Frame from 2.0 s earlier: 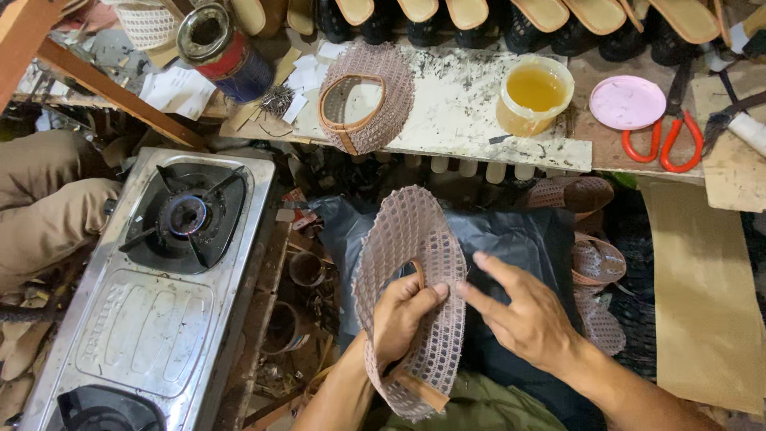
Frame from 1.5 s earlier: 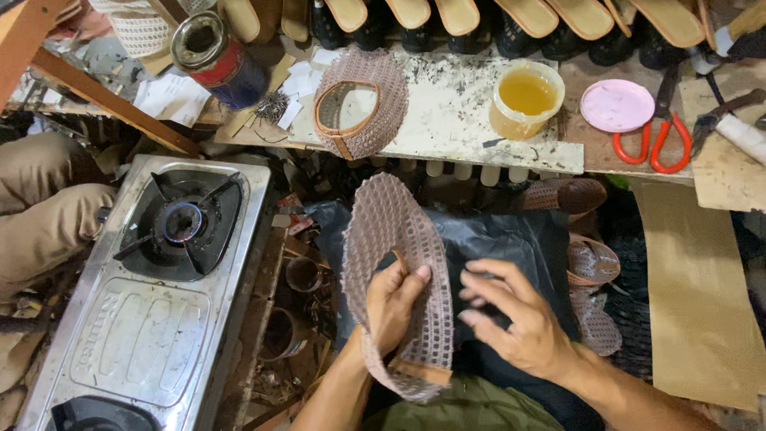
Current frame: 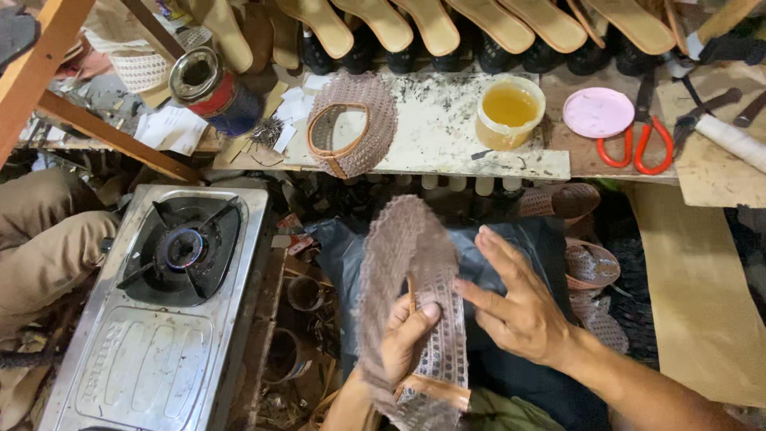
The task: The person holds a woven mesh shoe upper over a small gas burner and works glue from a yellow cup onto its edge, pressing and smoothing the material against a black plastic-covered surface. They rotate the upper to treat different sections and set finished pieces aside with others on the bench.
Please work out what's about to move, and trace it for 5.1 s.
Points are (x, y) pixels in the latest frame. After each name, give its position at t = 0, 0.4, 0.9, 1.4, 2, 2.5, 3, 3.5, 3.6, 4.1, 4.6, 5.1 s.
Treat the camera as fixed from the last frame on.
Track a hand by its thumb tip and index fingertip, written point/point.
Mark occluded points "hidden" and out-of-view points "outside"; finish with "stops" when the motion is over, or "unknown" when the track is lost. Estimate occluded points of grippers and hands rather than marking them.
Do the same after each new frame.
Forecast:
pink woven mesh shoe upper: (410, 305) (413, 312) (426, 350) (392, 338) (423, 345) (430, 346) (427, 347) (397, 325) (381, 330) (387, 343) (423, 342) (408, 339)
left hand: (428, 306)/(440, 295) (426, 296)/(441, 292) (422, 304)/(432, 289) (377, 306)/(389, 304) (417, 300)/(432, 297) (423, 303)/(437, 299) (419, 298)/(432, 294) (383, 296)/(392, 279) (376, 285)/(384, 276) (404, 283)/(419, 277) (430, 295)/(444, 281) (410, 281)/(415, 264)
right hand: (481, 306)/(458, 284) (483, 315)/(461, 310) (458, 319)/(448, 259) (492, 147)/(508, 111) (471, 324)/(438, 303) (474, 326)/(449, 325) (476, 332)/(447, 321) (499, 149)/(503, 119) (489, 139)/(501, 99) (490, 238)/(484, 229) (475, 304)/(450, 292) (467, 309)/(446, 308)

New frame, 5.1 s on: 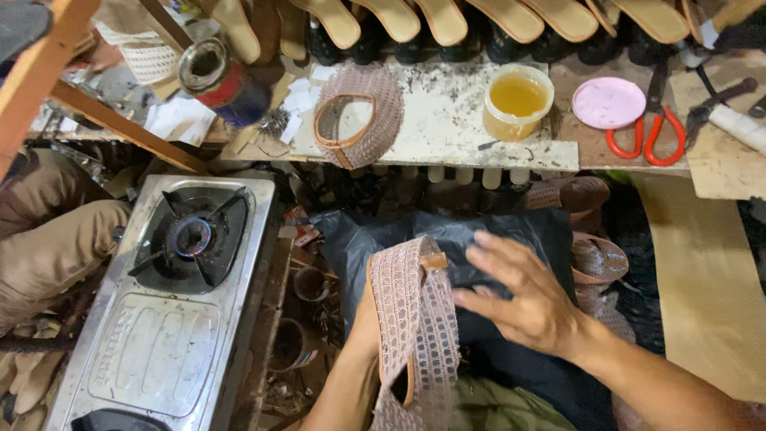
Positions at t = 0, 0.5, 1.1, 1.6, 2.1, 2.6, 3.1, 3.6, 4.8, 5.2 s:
pink woven mesh shoe upper: (413, 329) (406, 316) (373, 319) (395, 314) (411, 327) (407, 332) (415, 329) (392, 321) (403, 321) (396, 311)
left hand: (415, 272)/(421, 256) (404, 254)/(412, 239) (378, 260)/(395, 256) (402, 255)/(411, 249) (427, 264)/(442, 264) (412, 260)/(431, 253) (432, 281)/(448, 290) (410, 290)/(424, 285) (429, 272)/(448, 268) (416, 263)/(437, 265)
right hand: (472, 300)/(451, 299) (472, 301)/(453, 289) (491, 137)/(503, 106) (504, 202)/(508, 203) (488, 289)/(466, 279) (482, 291)/(456, 287) (469, 275)/(462, 230) (507, 126)/(519, 92) (494, 295)/(476, 289) (475, 315)/(465, 255)

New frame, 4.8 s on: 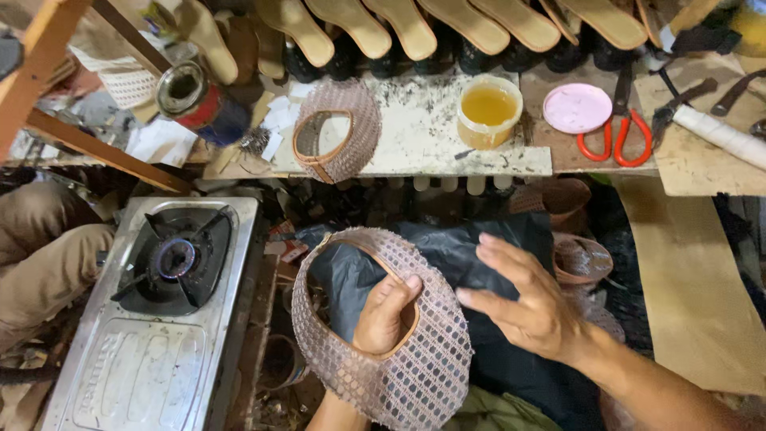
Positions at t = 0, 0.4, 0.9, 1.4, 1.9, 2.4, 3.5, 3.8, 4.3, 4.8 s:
pink woven mesh shoe upper: (389, 332) (382, 322) (379, 338) (380, 342) (386, 360) (379, 360) (375, 349) (381, 355) (385, 365) (358, 348)
left hand: (413, 280)/(431, 276) (400, 272)/(421, 274) (416, 304)/(435, 309) (422, 308)/(439, 307) (434, 328)/(451, 323) (425, 317)/(443, 314) (420, 320)/(430, 303) (433, 326)/(448, 306) (439, 338)/(454, 318) (395, 302)/(403, 290)
right hand: (478, 301)/(458, 296) (460, 321)/(448, 262) (477, 144)/(486, 102) (484, 279)/(471, 261) (480, 313)/(458, 308) (480, 309)/(458, 306) (496, 167)/(505, 159) (488, 318)/(462, 306) (490, 310)/(465, 308) (492, 276)/(475, 276)

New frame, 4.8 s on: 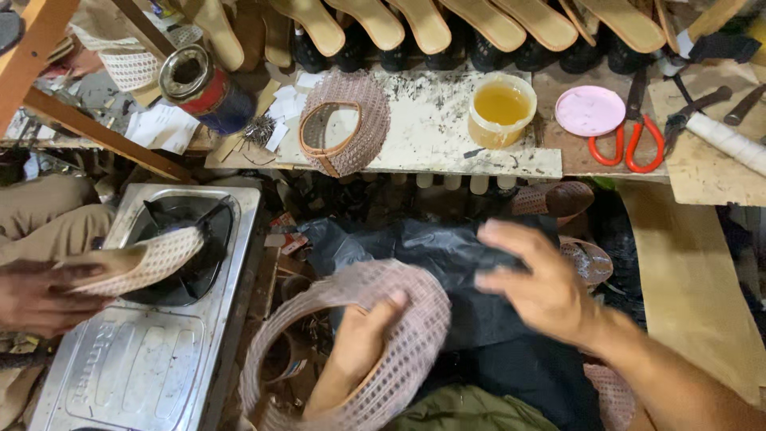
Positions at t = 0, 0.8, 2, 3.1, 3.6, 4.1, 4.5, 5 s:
pink woven mesh shoe upper: (359, 345) (368, 338) (374, 327) (379, 329) (375, 324) (392, 333) (378, 327) (370, 287)
left hand: (397, 300)/(405, 288) (411, 304)/(424, 283) (395, 296)/(404, 284) (379, 279)/(398, 272) (388, 279)/(395, 261) (415, 290)/(426, 267) (382, 271)/(390, 256) (352, 238)/(364, 235)
right hand: (498, 278)/(480, 277) (469, 304)/(448, 281) (486, 148)/(497, 109) (494, 204)/(485, 182) (471, 219)/(468, 194) (472, 278)/(443, 261) (471, 295)/(461, 258) (421, 384)/(478, 307)

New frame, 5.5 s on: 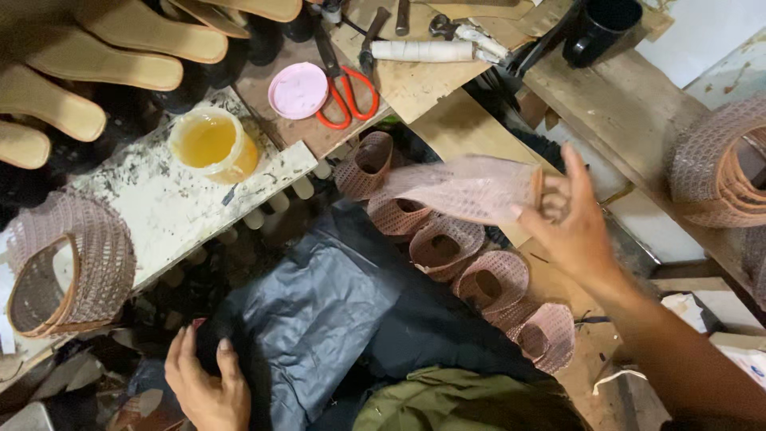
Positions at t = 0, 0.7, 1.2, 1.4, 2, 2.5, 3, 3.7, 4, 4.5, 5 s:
pink woven mesh shoe upper: (461, 192) (446, 236) stops
pink woven mesh shoe upper: (72, 263) (72, 263) (72, 263) (72, 263) (72, 263) (84, 266) (86, 254) (292, 381) (293, 387) (294, 390) (289, 392)
pink woven mesh shoe upper: hidden hidden hidden hidden hidden (79, 279) (82, 267) (90, 265) stops
left hand: (227, 340)/(191, 325) (239, 348)/(209, 332) (247, 342)/(220, 328) (242, 344)/(214, 328) (143, 320)/(79, 305) (111, 323)/(100, 319) (117, 317)/(103, 321) (336, 335)/(333, 330) (297, 352)/(283, 337) (299, 362)/(307, 345) (288, 351)/(303, 335)
right hand: (515, 208)/(568, 141) (465, 197)/(469, 206) (470, 218)/(486, 195) (456, 237)/(466, 212) (458, 243)/(455, 229) (428, 207)/(418, 184) (420, 235)/(405, 209) (360, 305)/(333, 262) (353, 334)/(310, 285) (237, 180)/(220, 133) (257, 172)/(242, 133)

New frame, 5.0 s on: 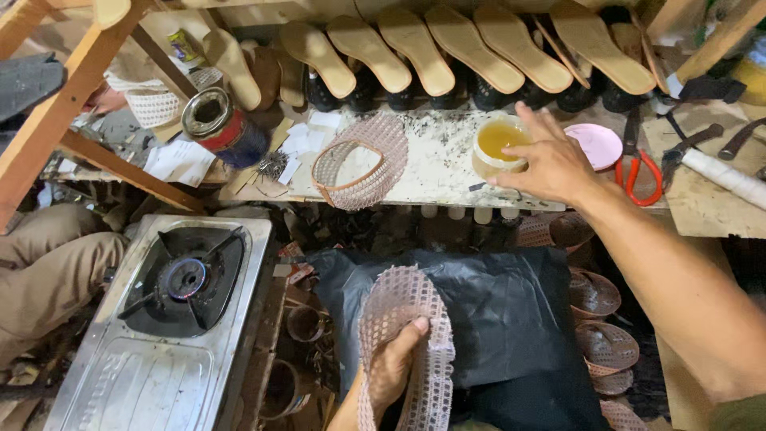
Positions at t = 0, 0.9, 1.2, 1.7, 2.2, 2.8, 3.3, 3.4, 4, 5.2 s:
pink woven mesh shoe upper: (407, 347) (421, 358) (418, 357) (403, 342) (395, 345) (411, 345) (413, 348) (403, 345) (409, 348) (409, 333)
left hand: (418, 318)/(432, 317) (442, 340)/(450, 311) (436, 330)/(443, 308) (414, 300)/(419, 285) (416, 328)/(425, 326) (440, 318)/(449, 304) (439, 319)/(448, 306) (432, 305)/(439, 297) (441, 315)/(451, 304) (441, 309)/(452, 323)
right hand: (491, 180)/(503, 146) (492, 331)/(466, 310) (496, 334)/(468, 322) (466, 346)/(451, 296) (489, 177)/(501, 143) (484, 341)/(459, 319) (496, 334)/(467, 321) (491, 344)/(469, 327) (492, 329)/(471, 316) (494, 341)/(467, 330)

